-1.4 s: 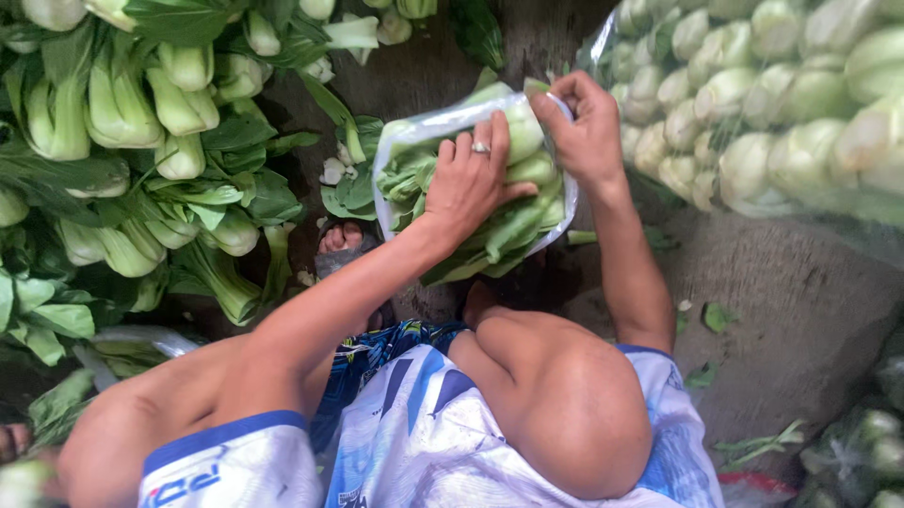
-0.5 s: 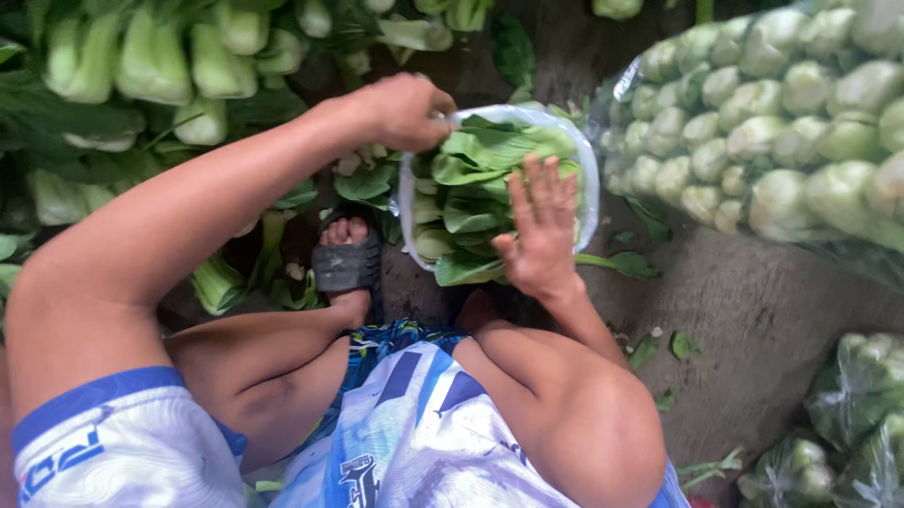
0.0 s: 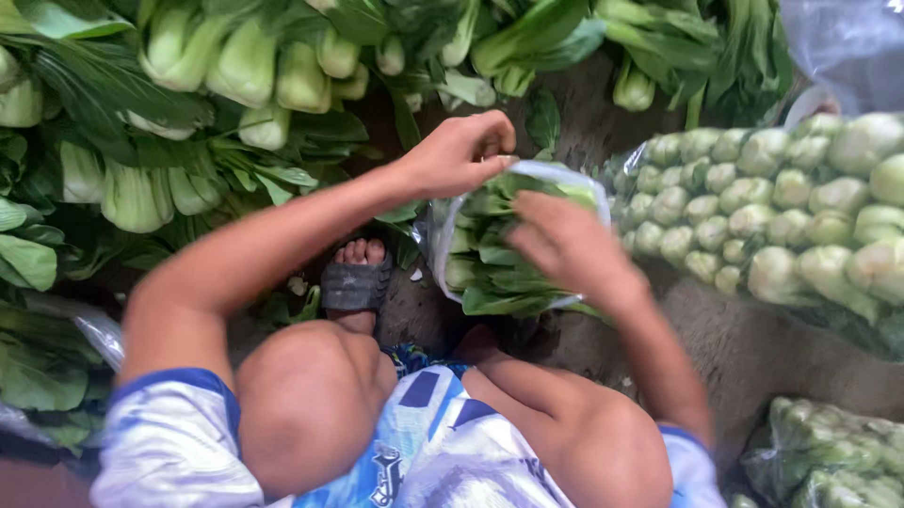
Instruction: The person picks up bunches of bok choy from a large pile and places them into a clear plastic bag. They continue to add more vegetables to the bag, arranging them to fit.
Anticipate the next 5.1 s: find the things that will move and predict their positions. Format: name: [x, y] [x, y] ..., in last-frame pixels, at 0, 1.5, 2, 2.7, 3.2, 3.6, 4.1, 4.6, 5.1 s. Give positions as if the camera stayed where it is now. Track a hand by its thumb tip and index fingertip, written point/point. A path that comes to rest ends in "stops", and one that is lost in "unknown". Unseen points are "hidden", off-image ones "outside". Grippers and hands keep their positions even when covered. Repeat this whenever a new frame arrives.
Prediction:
bunch of four bok choy: hidden [425, 137] [338, 146] [366, 156] [358, 138] [445, 112] [451, 178] [568, 243] [521, 295]
left hand: [505, 163]/[497, 148] [469, 181]/[429, 84] [353, 145]/[338, 98] [334, 160]/[350, 99] [396, 196]/[366, 87] [445, 210]/[421, 62] [410, 262]/[437, 111] [458, 302]/[546, 168] [458, 289]/[452, 286]
right hand: [515, 238]/[521, 198] [473, 159]/[445, 94] [519, 71]/[496, 31] outside outside [446, 211]/[503, 32] [465, 245]/[496, 107] [484, 304]/[525, 180] [520, 317]/[508, 261]

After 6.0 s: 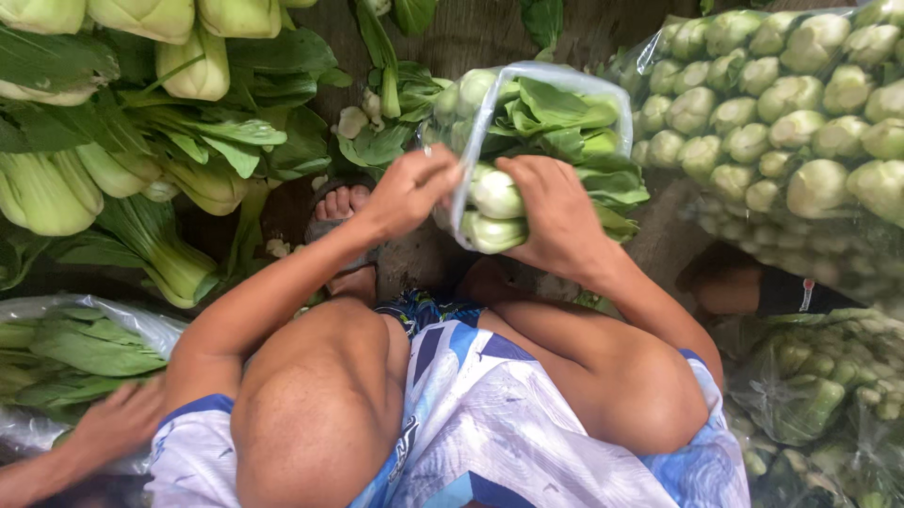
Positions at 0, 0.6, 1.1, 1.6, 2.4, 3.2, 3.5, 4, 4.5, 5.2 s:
clear plastic bag with rolled rim: [525, 141] [502, 161] [506, 160] [507, 146] stops
bunch of four bok choy: [530, 202] [541, 146] [530, 166] [537, 154] stops
bunch of small bok choy: hidden hidden hidden hidden hidden [366, 85] [359, 92] [362, 87] outside [548, 65]
left hand: [456, 173]/[460, 183] [506, 76]/[501, 86] [511, 83]/[507, 78] [411, 41]/[421, 7] outside [390, 121]/[384, 48] [403, 128]/[375, 57] [408, 104]/[383, 42] [446, 53]/outside [457, 181]/outside
right hand: [499, 235]/[504, 160] [502, 183]/[536, 101] [500, 161]/[506, 100] unknown

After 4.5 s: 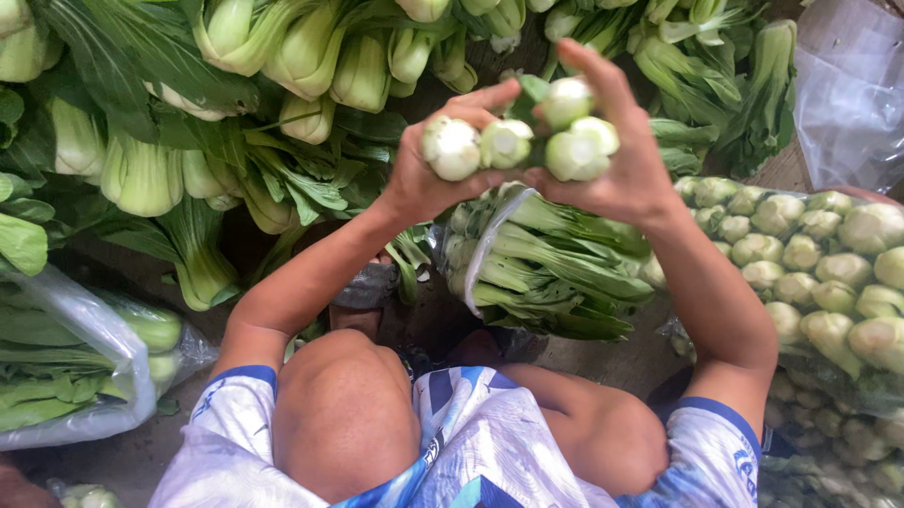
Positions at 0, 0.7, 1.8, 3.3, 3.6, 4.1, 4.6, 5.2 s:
clear plastic bag with rolled rim: [523, 254] [523, 254] [461, 235] [488, 252] [495, 251] [515, 259] [530, 268] [535, 268]
bunch of small bok choy: [520, 138] [596, 215] [540, 337] [536, 281] [532, 276] [537, 284] [552, 279] [556, 278]
left hand: [506, 177]/[498, 123] [508, 275]/[540, 129] [512, 365]/[546, 304] [547, 293]/[555, 230] [542, 285]/[553, 232] [559, 259]/[566, 219] [524, 207]/[528, 196] [533, 176]/[530, 170]
right hand: [533, 184]/[572, 61] [526, 275]/[630, 172] [549, 297]/[555, 294] [573, 246]/[566, 255] [580, 253]/[591, 267] [598, 260]/[614, 250] [529, 300]/[567, 257] [618, 153]/[614, 114]

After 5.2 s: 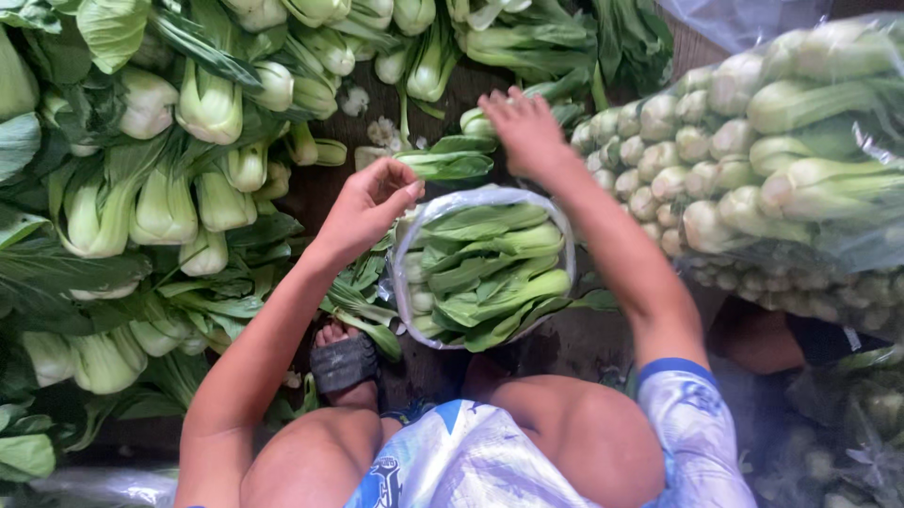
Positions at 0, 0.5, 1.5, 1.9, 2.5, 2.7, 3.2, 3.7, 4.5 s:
bunch of large bok choy: [445, 159] [405, 129] [358, 106] [360, 108] [357, 132] [323, 165] [357, 135] [343, 162] [349, 133]
left hand: [417, 188]/[416, 184] [395, 127]/[394, 96] [374, 140]/[313, 57] [354, 123]/[341, 48] [344, 144]/[385, 109] [296, 166]/[350, 134] [358, 174]/[323, 102] [290, 159]/[332, 102] [331, 174]/[321, 98]
right hand: [504, 125]/[479, 95] [442, 102]/[435, 61] [405, 102]/[390, 64] [408, 97]/[394, 59] [430, 59]/[405, 56] [417, 171]/[399, 133] [373, 133]/[373, 84] [452, 95]/[418, 52] [392, 121]/[386, 31]

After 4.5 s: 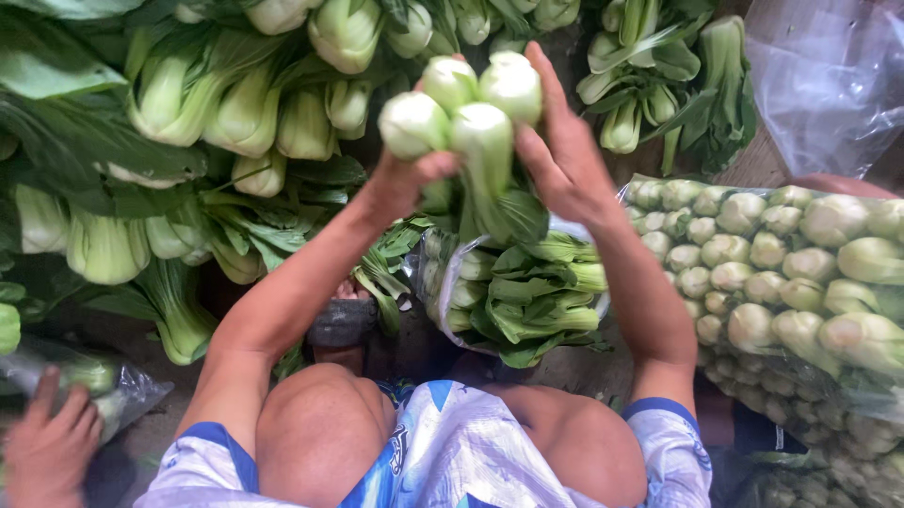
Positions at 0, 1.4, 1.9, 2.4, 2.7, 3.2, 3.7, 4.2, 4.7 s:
clear plastic bag with rolled rim: [511, 285] [511, 285] [511, 285] [511, 285] [530, 272] [517, 279] [524, 285] [507, 293] [523, 313]
bunch of large bok choy: [469, 127] [432, 213] [564, 301] [686, 420] [544, 364] [511, 331] [560, 347] [529, 289] [541, 328]
left hand: [446, 165]/[450, 78] [331, 285]/[418, 62] [455, 373]/[543, 196] [469, 269]/[469, 228] [456, 328]/[448, 323] [459, 352]/[464, 357] [521, 236]/[507, 228] [518, 219]/[500, 226] [514, 246]/[494, 244]
right hand: [523, 137]/[554, 49] [733, 362]/outside [510, 302]/[590, 169] [600, 398]/[666, 314] [552, 390]/[550, 330] [496, 357]/[499, 292] [558, 375]/[587, 283] [490, 317]/[536, 247] [524, 315]/[531, 267]

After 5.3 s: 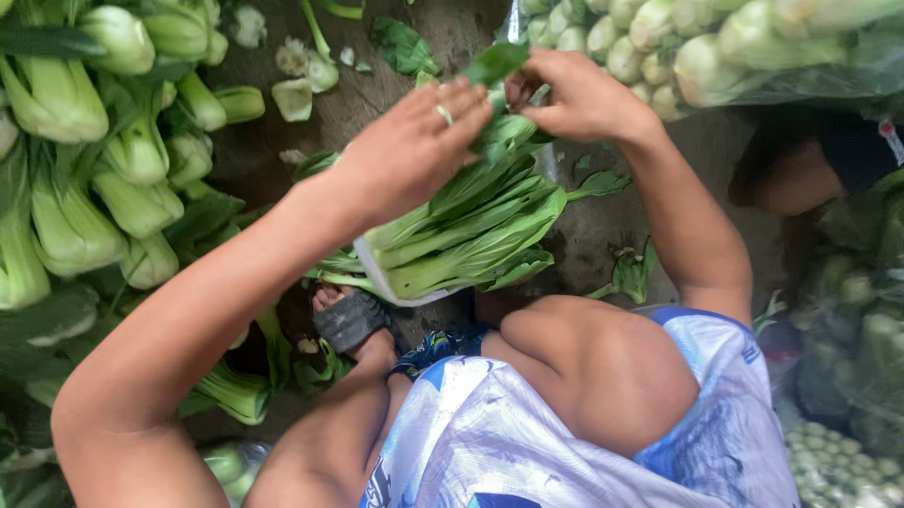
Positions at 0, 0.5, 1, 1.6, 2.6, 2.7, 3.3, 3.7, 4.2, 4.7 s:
clear plastic bag with rolled rim: [452, 205] [441, 193] [456, 208] [446, 194] [446, 150] stops
bunch of large bok choy: [466, 209] [463, 215] [418, 183] stops
pair of long bok choy: hidden hidden hidden hidden hidden [36, 46] [155, 168] [145, 60] [229, 5] outside
left hand: [463, 158]/[482, 100] [447, 172]/[469, 136] [483, 148]/[482, 131] [505, 105]/[513, 94] unknown
right hand: [517, 111]/[510, 87] [506, 98]/[509, 83] [550, 155]/[549, 126] [554, 205]/[559, 199] outside outside outside [187, 82]/outside outside outside

